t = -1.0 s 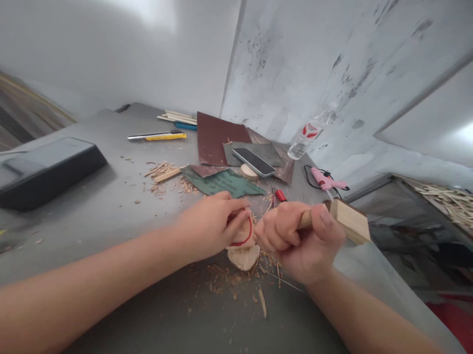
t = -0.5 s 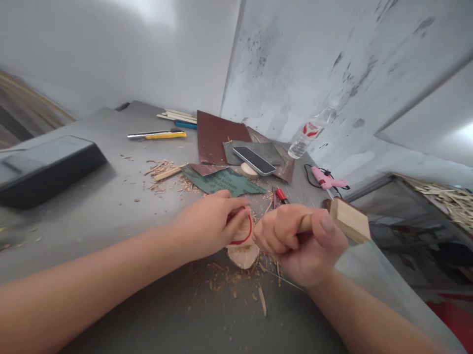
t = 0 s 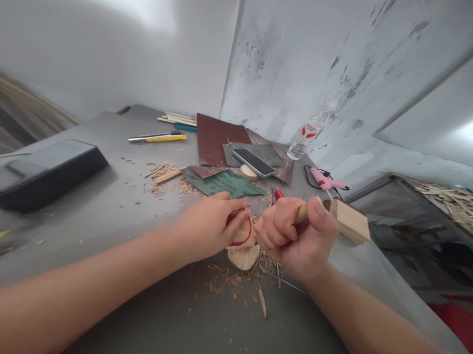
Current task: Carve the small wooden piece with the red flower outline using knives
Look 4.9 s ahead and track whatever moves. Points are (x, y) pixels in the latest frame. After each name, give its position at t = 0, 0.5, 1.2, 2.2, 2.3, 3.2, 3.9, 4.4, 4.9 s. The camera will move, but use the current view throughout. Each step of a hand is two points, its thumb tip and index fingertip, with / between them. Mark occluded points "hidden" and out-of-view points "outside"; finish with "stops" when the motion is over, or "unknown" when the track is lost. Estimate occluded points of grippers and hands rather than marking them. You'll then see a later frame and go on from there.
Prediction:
wooden-handled carving knife: (297, 216) (297, 208) (303, 220) (300, 232) (301, 231) (300, 222) (291, 220) (284, 228) (270, 211)
right hand: (312, 192)/(297, 237) (320, 180)/(296, 228) (330, 192)/(309, 237) (320, 203)/(296, 250) (315, 210)/(293, 253) (327, 198)/(302, 245) (322, 207)/(287, 246) (306, 217)/(280, 256) (276, 189)/(261, 223)

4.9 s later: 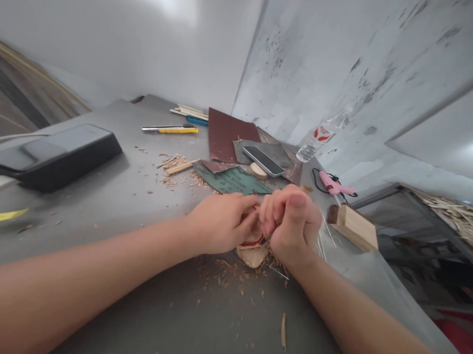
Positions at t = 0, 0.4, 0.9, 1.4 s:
wooden-handled carving knife: (288, 211) (284, 202) (294, 214) (304, 226)
left hand: (261, 215)/(254, 222) (262, 213)/(257, 221) (263, 213)/(254, 222) (266, 217)/(262, 210)
right hand: (297, 191)/(278, 223) (287, 187)/(272, 219) unknown

